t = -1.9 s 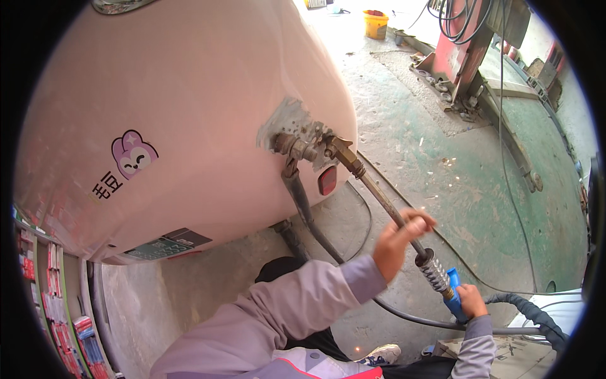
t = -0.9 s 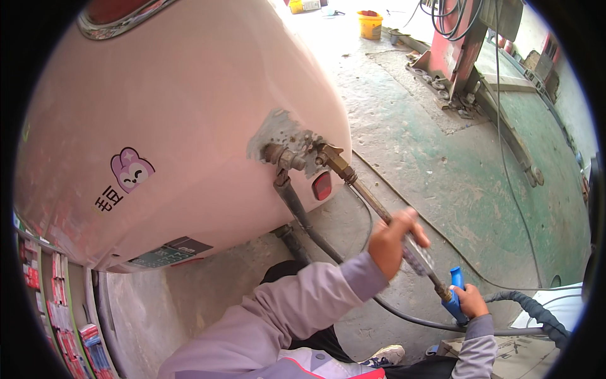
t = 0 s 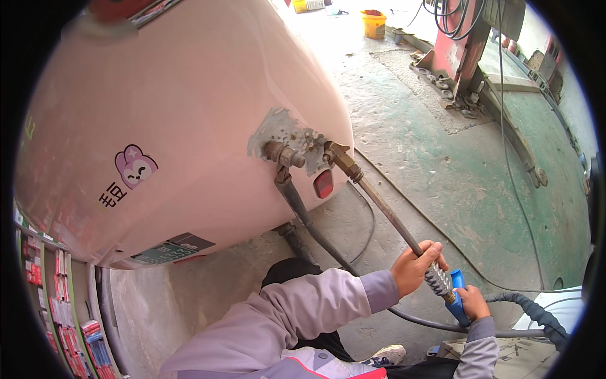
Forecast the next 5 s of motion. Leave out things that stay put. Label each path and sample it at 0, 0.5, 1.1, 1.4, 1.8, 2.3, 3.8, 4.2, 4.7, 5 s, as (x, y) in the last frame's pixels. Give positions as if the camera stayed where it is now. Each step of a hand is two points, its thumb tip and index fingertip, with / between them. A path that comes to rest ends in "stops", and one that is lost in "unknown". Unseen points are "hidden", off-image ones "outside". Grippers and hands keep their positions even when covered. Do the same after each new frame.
slide hammer dent puller with blue handle: (401, 230) (402, 230) (401, 229) (394, 226) (395, 232) (402, 275) (396, 227) stops
left hand: (437, 246)/(441, 264) (436, 244)/(439, 263) (427, 231)/(431, 254) (408, 206)/(416, 229) (426, 233)/(429, 257) (438, 276)/(435, 294) (430, 235)/(427, 260) (433, 236)/(429, 262) (413, 216)/(416, 246) (417, 228)/(421, 249)
right hand: (454, 295)/(460, 296) (455, 295)/(458, 295) (452, 294)/(461, 297) (454, 290)/(461, 299) (450, 290)/(459, 300) (457, 308)/(469, 316) (450, 289)/(460, 300) stops

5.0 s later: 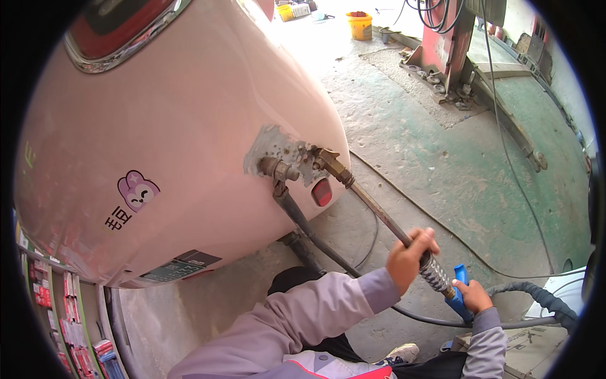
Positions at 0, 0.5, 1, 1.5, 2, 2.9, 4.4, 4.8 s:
slide hammer dent puller with blue handle: (395, 229) (397, 234) (397, 235) (401, 236) (399, 232) (402, 224) (412, 262) (408, 235)
left hand: (418, 227)/(424, 247) (374, 191)/(383, 219) (373, 198)/(386, 214) (382, 200)/(397, 215) (378, 197)/(390, 220) (380, 192)/(391, 211) (450, 272)/(458, 282) (443, 249)/(450, 264)
right hand: (456, 282)/(467, 293) (449, 290)/(455, 299) (448, 293)/(454, 295) (462, 287)/(461, 294) (461, 290)/(463, 290) (466, 292)/(465, 292) (478, 294)/(486, 304) (466, 292)/(471, 294)

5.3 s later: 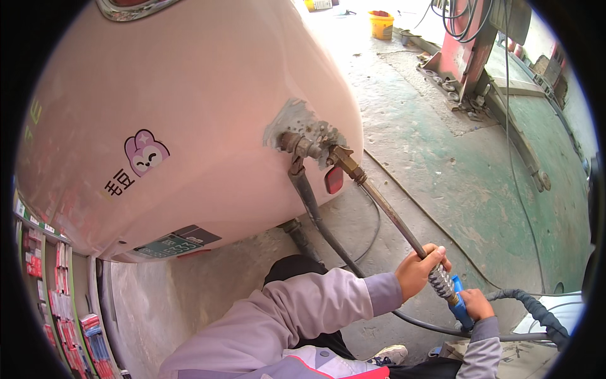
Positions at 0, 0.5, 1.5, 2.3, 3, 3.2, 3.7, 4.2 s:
slide hammer dent puller with blue handle: (405, 232) (402, 230) (400, 232) (392, 238) (391, 244) stops
left hand: (441, 250)/(446, 266) (441, 248)/(446, 265) (439, 246)/(446, 263) (400, 236)/(396, 238) (434, 255)/(429, 255) (435, 246)/(434, 248) (356, 300)/(357, 300) outside
right hand: (459, 300)/(457, 299) (459, 299)/(457, 297) (455, 296)/(461, 296) (416, 310)/(425, 296) (411, 307)/(422, 296) (409, 298)/(423, 288) (383, 320)/(413, 296) unknown

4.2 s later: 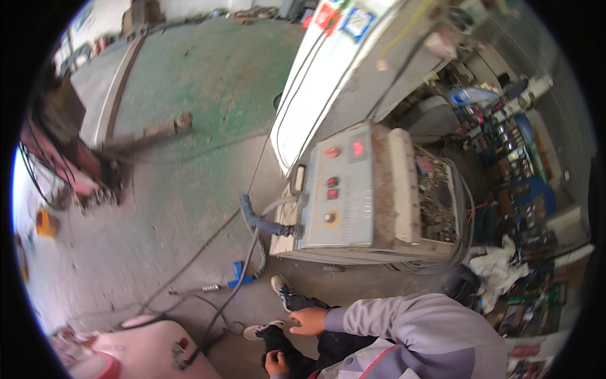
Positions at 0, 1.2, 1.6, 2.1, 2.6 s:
left hand: (278, 353)/(278, 352) (294, 364)/(292, 365) (298, 369)/(296, 370) (300, 372)/(298, 372) (284, 375)/(279, 373)
right hand: (292, 331)/(292, 319) (448, 215)/(447, 209) (462, 209)/(460, 204) (454, 220)/(453, 213) (437, 237)/(438, 225)

